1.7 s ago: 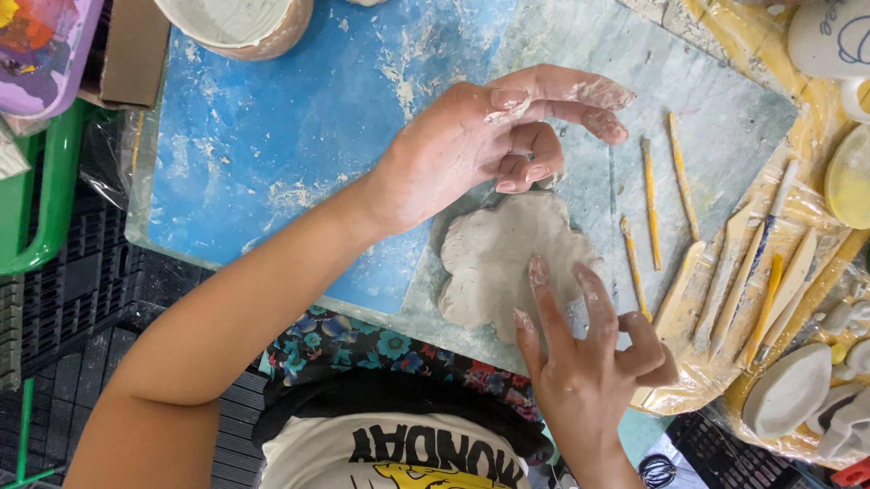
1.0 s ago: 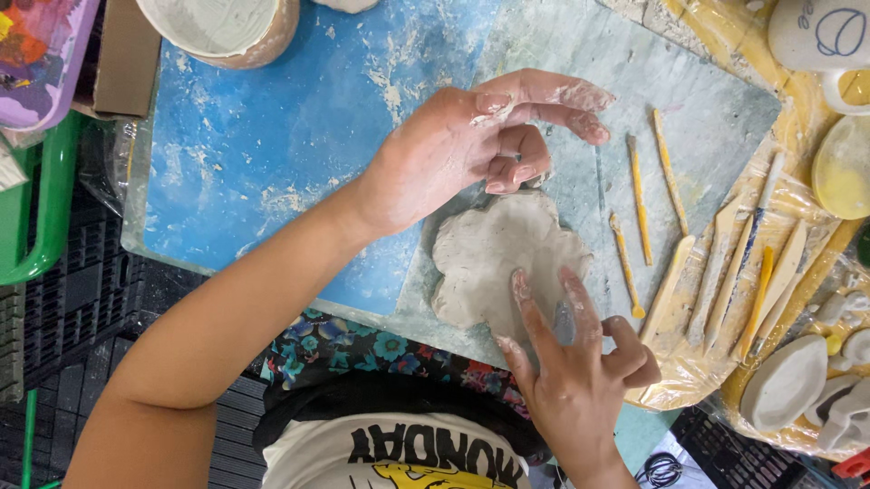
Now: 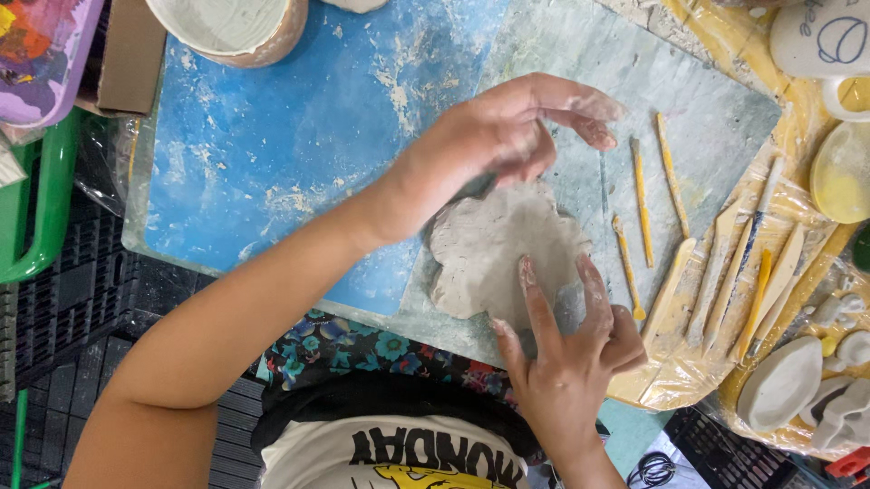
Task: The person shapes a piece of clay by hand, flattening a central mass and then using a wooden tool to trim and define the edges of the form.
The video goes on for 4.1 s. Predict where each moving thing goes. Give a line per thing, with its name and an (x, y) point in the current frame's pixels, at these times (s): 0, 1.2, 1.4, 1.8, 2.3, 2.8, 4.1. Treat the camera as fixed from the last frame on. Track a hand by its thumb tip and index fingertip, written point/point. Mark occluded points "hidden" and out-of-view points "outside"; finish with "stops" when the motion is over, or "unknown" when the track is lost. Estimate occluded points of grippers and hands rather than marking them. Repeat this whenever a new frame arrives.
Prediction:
left hand: (547, 121)/(601, 105) (570, 237)/(613, 203) (574, 231)/(616, 200) (561, 207)/(606, 180) (417, 273)/(435, 190) (409, 290)/(416, 211) (436, 254)/(461, 181)
right hand: (500, 322)/(531, 274) (519, 334)/(519, 302) (495, 337)/(509, 293) (533, 325)/(535, 329) (504, 306)/(523, 280) (431, 337)/(466, 302) (569, 211)/(577, 194)

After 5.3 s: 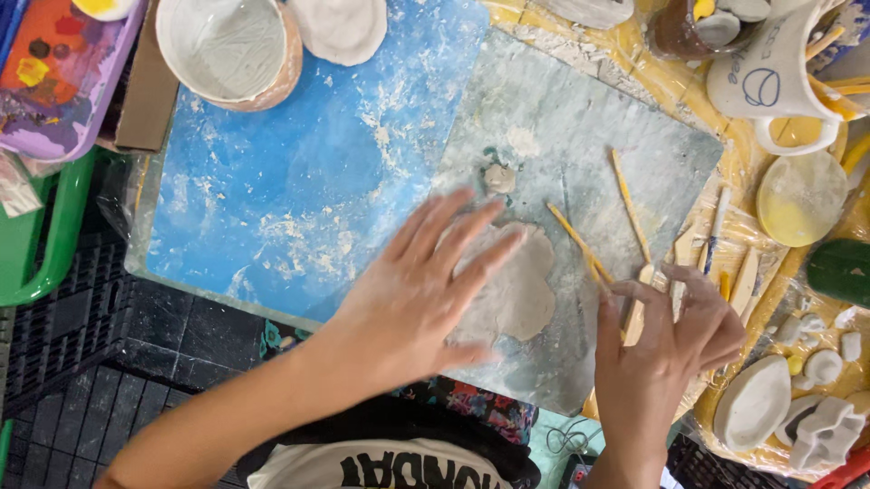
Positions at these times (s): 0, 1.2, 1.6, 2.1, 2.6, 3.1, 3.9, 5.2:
flower-shaped gray clay slab: (500, 283) (496, 276) (482, 300) (480, 317) (473, 334) (461, 331) (457, 328) (481, 312)
short yellow sculpting tool with rounded end: (597, 274) (604, 306) (581, 305) (576, 313) (571, 287) (546, 292) (542, 294) (608, 330)
left hand: (493, 356)/(513, 229) (474, 385)/(453, 274) (430, 318)/(402, 208) (451, 323)/(433, 229) (460, 297)/(483, 245) (474, 277)/(462, 242) (469, 280)/(456, 242) (454, 316)/(463, 284)
right hand: (599, 295)/(615, 298) (578, 313)/(596, 293) (550, 326)/(565, 287) (548, 329)/(558, 298) (572, 296)/(579, 275) (544, 302)/(552, 283) (537, 309)/(538, 283) (551, 317)/(584, 278)

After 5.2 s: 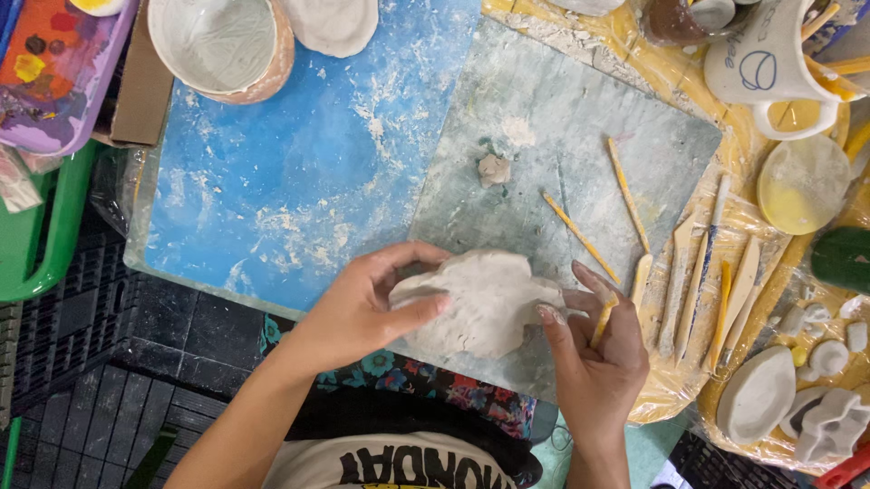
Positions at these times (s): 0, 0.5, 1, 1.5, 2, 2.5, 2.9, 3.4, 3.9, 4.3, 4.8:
flower-shaped gray clay slab: (476, 304) (470, 301) (467, 306) (456, 316) (442, 327) (457, 328) (456, 330) (452, 329) (455, 325) (460, 327) (453, 324)
short yellow sculpting tool with rounded end: (604, 321) (611, 277) (615, 257) (615, 257) (615, 257) (615, 257) (615, 257) (615, 257) (605, 241) (535, 286) (515, 304)
straight thin yellow sculpting tool: (580, 236) (580, 236) (580, 236) (580, 236) (563, 246) (530, 303) (523, 304) (605, 222) (623, 226) stops
left hand: (449, 308)/(459, 278) (441, 293)/(443, 249) (450, 305)/(446, 245) (452, 291)/(452, 243) (465, 278)/(498, 231) (455, 289)/(475, 237) (460, 284)/(472, 242) (451, 286)/(466, 246) (460, 283)/(471, 244) (464, 281)/(474, 245) (454, 283)/(465, 244)
right hand: (548, 309)/(580, 270) (599, 294)/(629, 250) (517, 301)/(559, 255) (576, 289)/(582, 255) (566, 271)/(587, 256) (536, 317)/(545, 304) (524, 326)/(534, 306) (617, 293)/(636, 267) (597, 276)/(624, 268) (549, 313)/(558, 297) (518, 327)/(526, 303)

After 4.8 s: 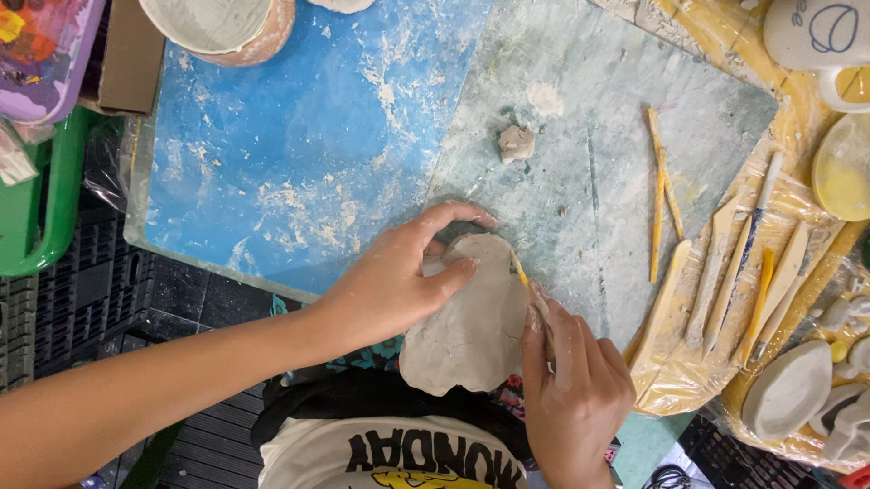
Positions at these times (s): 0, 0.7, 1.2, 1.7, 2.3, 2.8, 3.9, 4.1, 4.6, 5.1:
left hand: (468, 274)/(480, 232) (480, 267)/(495, 222) (480, 267)/(492, 227) (472, 271)/(486, 228) (485, 271)/(498, 219) (499, 269)/(521, 216) (480, 268)/(501, 213) stops
right hand: (534, 323)/(544, 298) (524, 317)/(536, 297) (526, 318)/(544, 302) (522, 312)/(530, 290) (533, 312)/(544, 291) (534, 313)/(544, 291) (511, 315)/(522, 290) (527, 313)/(538, 291) (524, 318)/(535, 298) (518, 316)/(526, 293)

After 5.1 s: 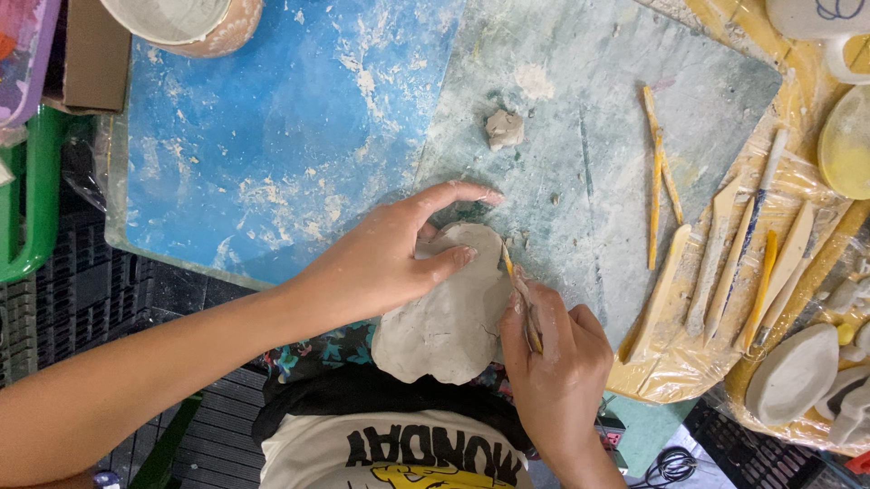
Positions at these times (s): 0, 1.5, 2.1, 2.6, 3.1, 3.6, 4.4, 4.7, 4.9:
flower-shaped gray clay slab: (443, 307) (441, 304) (439, 305) (443, 293) (446, 350) (441, 360) stops
short yellow sculpting tool with rounded end: (519, 291) (521, 299) (514, 296) (555, 297) (573, 382) (546, 343) (554, 352) (560, 381) (547, 320)
left hand: (471, 261)/(501, 198) (467, 260)/(483, 200) (472, 260)/(480, 211) (464, 275)/(450, 249) (464, 347)/(476, 311) (461, 370)/(488, 327) (457, 363)/(481, 325) stops
right hand: (514, 306)/(522, 282) (524, 310)/(529, 290) (510, 309)/(515, 290) (553, 306)/(563, 285) (576, 382)/(593, 376) (550, 347)/(571, 336) (558, 346)/(578, 337) (564, 373)/(575, 366) (548, 328)/(555, 318)

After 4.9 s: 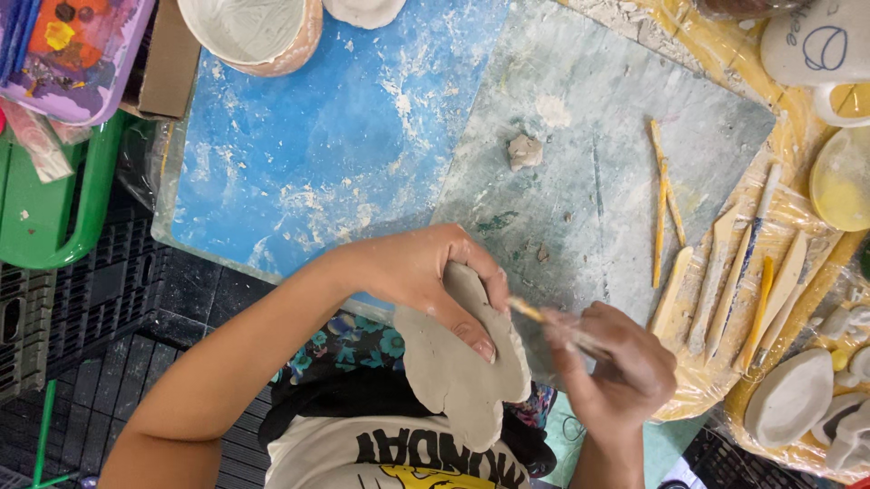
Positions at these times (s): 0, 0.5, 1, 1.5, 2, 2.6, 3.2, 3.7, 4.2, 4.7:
flower-shaped gray clay slab: (462, 359) (503, 289) (509, 266) (495, 279) (475, 287) (474, 285) (474, 279) (466, 279) (443, 267) (403, 246)
short yellow sculpting tool with rounded end: (556, 326) (650, 241) stops
left hand: (476, 357)/(493, 326) (496, 249)/(498, 218) (472, 269)/(470, 234) (458, 296)/(468, 267) (454, 287)/(458, 270) (460, 284)/(463, 274) (462, 282)/(466, 272) (456, 275)/(457, 259) (408, 255)/(427, 236) (371, 231)/(370, 183)
right hand: (557, 333)/(564, 324) (637, 315)/(653, 258) (537, 306)/(573, 267) (532, 313)/(559, 281) (520, 325)/(547, 297) (518, 319)/(543, 288) (521, 318)/(546, 287) (513, 314)/(533, 277) (506, 296)/(542, 230) (480, 270)/(508, 197)

